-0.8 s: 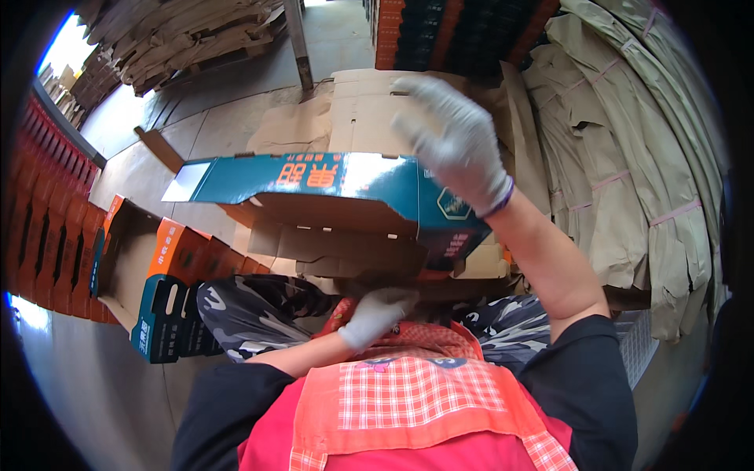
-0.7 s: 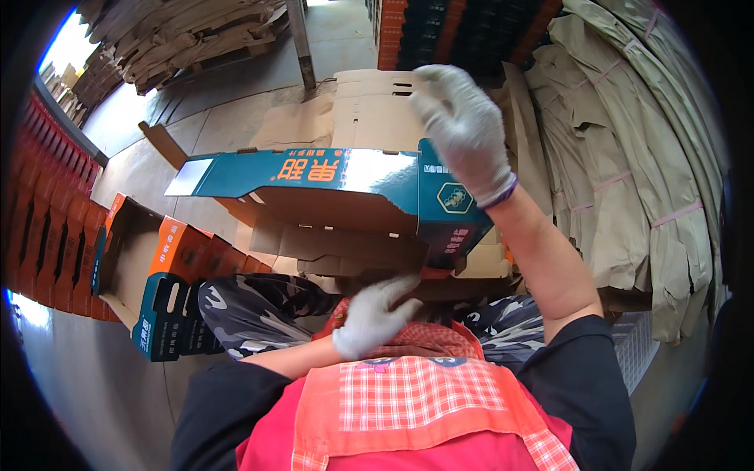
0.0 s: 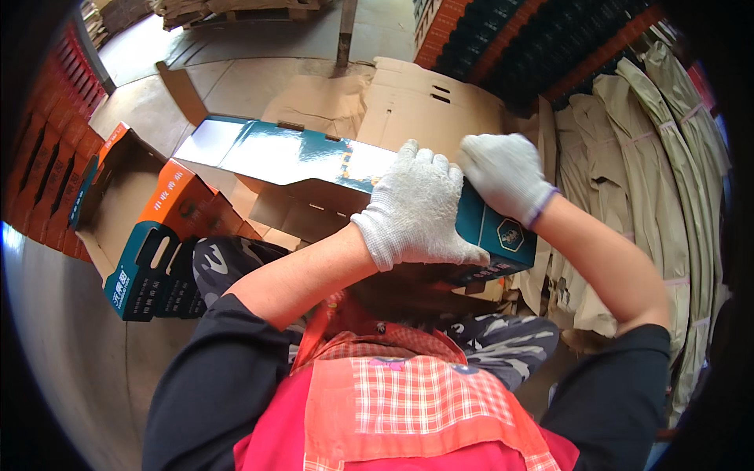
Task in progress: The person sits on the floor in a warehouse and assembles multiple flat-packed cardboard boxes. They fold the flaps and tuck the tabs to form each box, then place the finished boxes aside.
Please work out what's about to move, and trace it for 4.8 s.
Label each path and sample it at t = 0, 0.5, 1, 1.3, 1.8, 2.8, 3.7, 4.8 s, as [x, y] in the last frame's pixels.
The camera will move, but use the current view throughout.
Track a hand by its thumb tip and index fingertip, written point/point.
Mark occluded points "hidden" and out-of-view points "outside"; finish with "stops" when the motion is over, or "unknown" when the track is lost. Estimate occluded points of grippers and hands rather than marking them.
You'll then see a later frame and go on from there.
teal and orange cardboard box: [359, 203] [360, 198] [366, 210] [419, 145] [486, 173] [465, 149] [416, 199] [424, 194]
left hand: [476, 258]/[445, 184] [472, 257]/[446, 177] [442, 161]/[424, 108] [357, 339]/[362, 233] [490, 304]/[528, 245] [496, 268]/[465, 181] [330, 215]/[341, 207] [358, 212]/[351, 201]
right hand: [465, 161]/[476, 169] [537, 48]/[527, 32] [436, 212]/[425, 147] [512, 155]/[496, 126] [540, 193]/[528, 191] [468, 100]/[472, 79] [451, 279]/[447, 252] [478, 232]/[477, 217]

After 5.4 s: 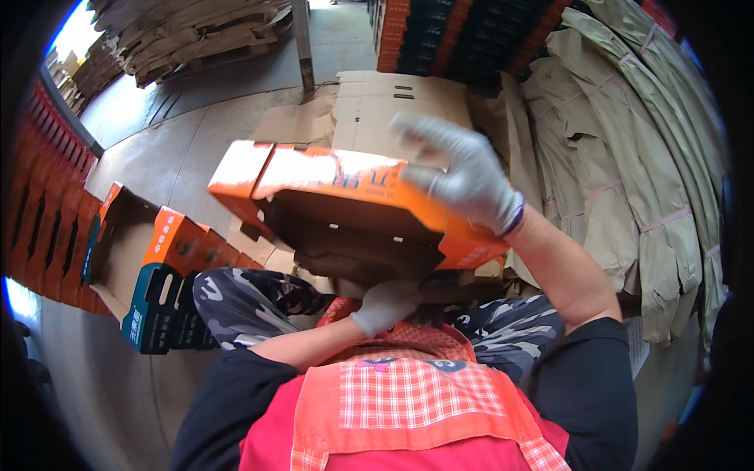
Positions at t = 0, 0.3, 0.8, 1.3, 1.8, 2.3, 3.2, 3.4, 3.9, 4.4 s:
teal and orange cardboard box: [359, 218] [353, 207] [351, 213] [352, 222] [393, 175] [461, 163] [385, 156] [342, 190] [113, 221] [105, 254]
left hand: [419, 311]/[424, 294] [462, 231]/[416, 157] [461, 242]/[420, 179] [418, 181]/[379, 108] [373, 312]/[336, 219] [520, 273]/[510, 184] [392, 250]/[365, 186] [272, 262]/[236, 225] [197, 275]/[184, 261] [289, 302]/[275, 277]
right hand: [417, 171]/[408, 120] [458, 127]/[470, 104] [445, 152]/[465, 159] [417, 165]/[408, 141] [479, 194]/[477, 199] [506, 208]/[510, 184] [425, 165]/[409, 138] [363, 270]/[359, 219] [181, 252]/[140, 201] [157, 267]/[124, 229]

